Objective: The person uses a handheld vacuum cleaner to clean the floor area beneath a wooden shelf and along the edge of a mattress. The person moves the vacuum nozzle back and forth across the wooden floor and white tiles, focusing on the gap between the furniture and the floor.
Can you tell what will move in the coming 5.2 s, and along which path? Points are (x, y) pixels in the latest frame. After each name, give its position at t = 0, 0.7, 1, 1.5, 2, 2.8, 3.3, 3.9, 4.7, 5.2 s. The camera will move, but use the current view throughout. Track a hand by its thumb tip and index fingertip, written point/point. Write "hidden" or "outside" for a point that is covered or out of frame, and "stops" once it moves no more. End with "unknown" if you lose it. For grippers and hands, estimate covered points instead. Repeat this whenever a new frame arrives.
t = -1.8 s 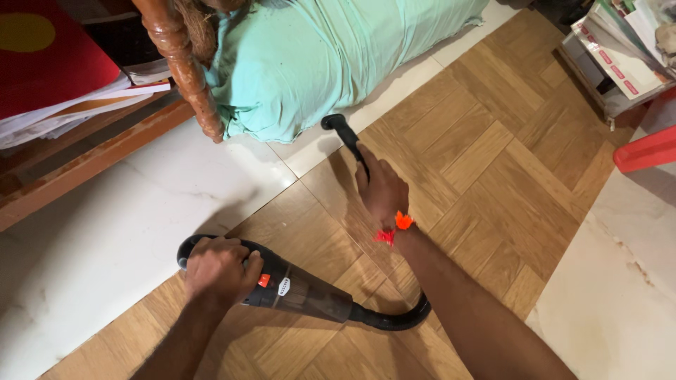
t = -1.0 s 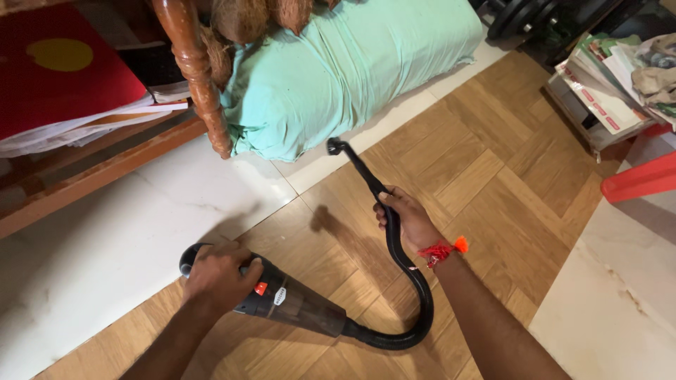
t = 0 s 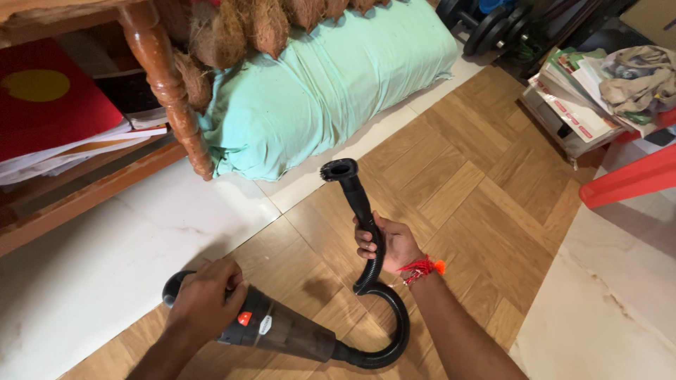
left hand: (243, 284)/(233, 282) (295, 183)/(294, 177) (284, 190)/(282, 190) (286, 191)/(285, 188) (280, 200)/(277, 171) (283, 192)/(282, 182) (248, 245)/(239, 243) (235, 270)/(226, 271) (235, 274)/(228, 276) (236, 274)/(230, 282)
right hand: (377, 212)/(358, 222) (363, 213)/(343, 222) (359, 213)/(341, 223) (356, 212)/(340, 221) (361, 205)/(350, 215) (358, 209)/(351, 219) (348, 212)/(355, 205) (339, 206)/(342, 188) (327, 187)/(329, 170) (326, 192)/(330, 175)

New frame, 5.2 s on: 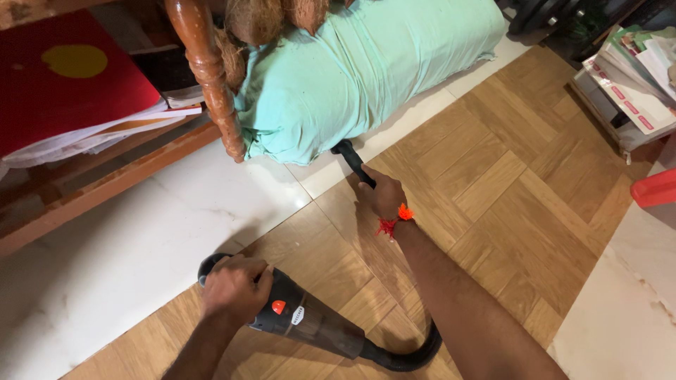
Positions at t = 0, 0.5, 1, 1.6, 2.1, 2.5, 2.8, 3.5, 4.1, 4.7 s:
black handheld vacuum cleaner with hose: (305, 317) (307, 314) (341, 275) (355, 259) (349, 253) (353, 242) (356, 239) (360, 236) stops
left hand: (270, 269)/(264, 276) (266, 270)/(261, 276) (300, 233)/(293, 246) (322, 214)/(313, 225) (323, 225)/(296, 235) (328, 212)/(308, 213) (331, 198)/(312, 208) (331, 199)/(317, 210) (330, 198)/(318, 203) (328, 198)/(317, 204)
right hand: (361, 186)/(365, 167) (378, 198)/(375, 175) (405, 197)/(403, 177) (382, 171)/(381, 156) (379, 162)/(377, 145) (383, 164)/(379, 148) (385, 173)/(386, 159) (386, 164)/(382, 153) (382, 177)/(377, 155) (412, 176)/(412, 158)

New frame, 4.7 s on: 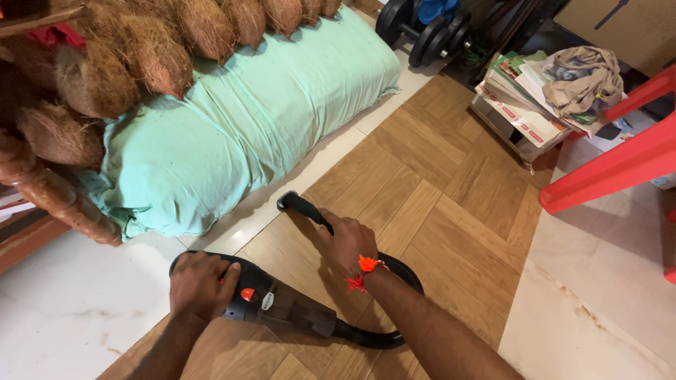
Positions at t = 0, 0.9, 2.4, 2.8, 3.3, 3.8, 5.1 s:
black handheld vacuum cleaner with hose: (275, 302) (277, 301) (301, 286) (302, 285) (301, 288) (301, 290) (311, 275)
left hand: (236, 266)/(227, 274) (238, 264)/(228, 276) (270, 247)/(259, 259) (269, 247)/(256, 262) (267, 252)/(254, 267) (269, 252)/(254, 267) (278, 240)/(268, 251)
right hand: (320, 229)/(320, 209) (302, 213)/(300, 197) (333, 214)/(334, 198) (327, 204)/(328, 189) (335, 217)/(329, 192) (359, 223)/(358, 202) (336, 198)/(337, 185)

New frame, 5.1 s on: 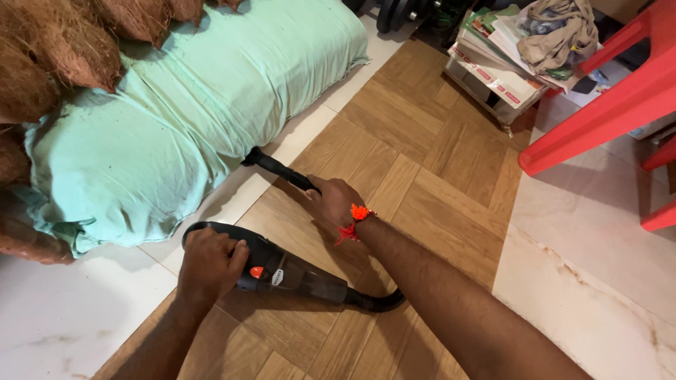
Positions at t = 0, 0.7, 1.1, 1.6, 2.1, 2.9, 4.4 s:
black handheld vacuum cleaner with hose: (285, 278) (277, 289) (279, 293) (288, 278) (291, 264) (288, 264) (289, 258)
left hand: (245, 244)/(236, 257) (239, 256)/(224, 276) (245, 256)/(225, 271) (256, 235)/(237, 248) (253, 221)/(241, 238) (249, 224)/(239, 240) (246, 223)/(238, 240)
right hand: (308, 192)/(310, 177) (339, 206)/(337, 190) (358, 214)/(354, 196) (339, 207)/(342, 188) (320, 197)/(323, 181) (338, 197)/(335, 177) (333, 169)/(334, 153)

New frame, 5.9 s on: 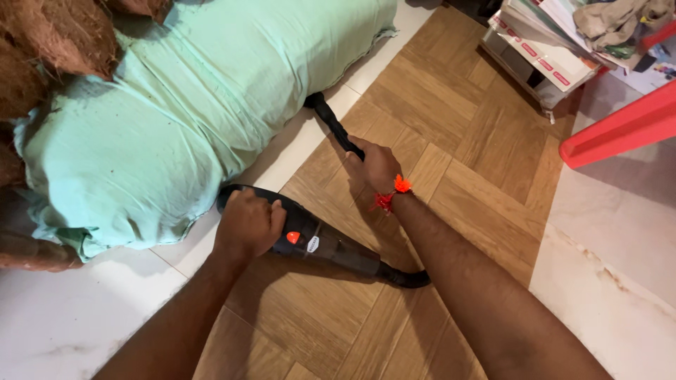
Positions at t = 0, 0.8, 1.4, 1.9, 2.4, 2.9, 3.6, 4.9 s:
black handheld vacuum cleaner with hose: (320, 245) (325, 257) (332, 231) (350, 218) (362, 191) (368, 179) (367, 175) (366, 173)
left hand: (280, 205)/(266, 224) (285, 215)/(271, 233) (293, 174)/(278, 194) (307, 168)/(294, 188) (320, 147)/(305, 167) (329, 143)/(316, 161) (323, 145)/(314, 166) (327, 147)/(319, 162)
right hand: (347, 153)/(351, 134) (380, 168)/(381, 150) (387, 156)/(382, 138) (381, 150)/(365, 130) (391, 121)/(376, 105) (389, 116)/(375, 99) (377, 116)/(367, 100) (377, 112)/(370, 97)

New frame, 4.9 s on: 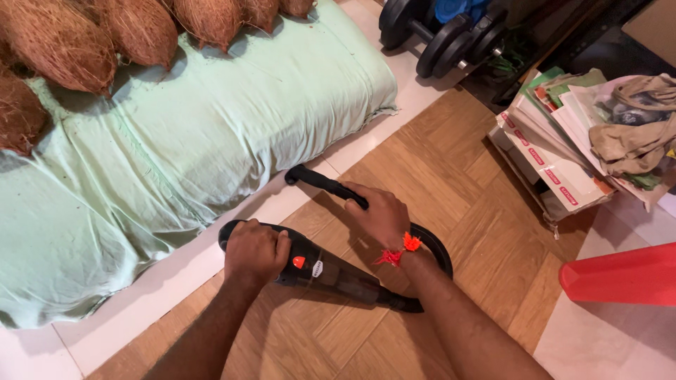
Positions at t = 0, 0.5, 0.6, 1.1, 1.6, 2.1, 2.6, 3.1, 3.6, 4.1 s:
right hand: (348, 204)/(345, 183) (346, 203)/(342, 182) (352, 196)/(349, 179) (367, 194)/(362, 182) (346, 201)/(343, 184) (366, 195)/(363, 179) (371, 198)/(368, 181) (362, 202)/(362, 185) (400, 191)/(395, 176) (361, 200)/(360, 183)

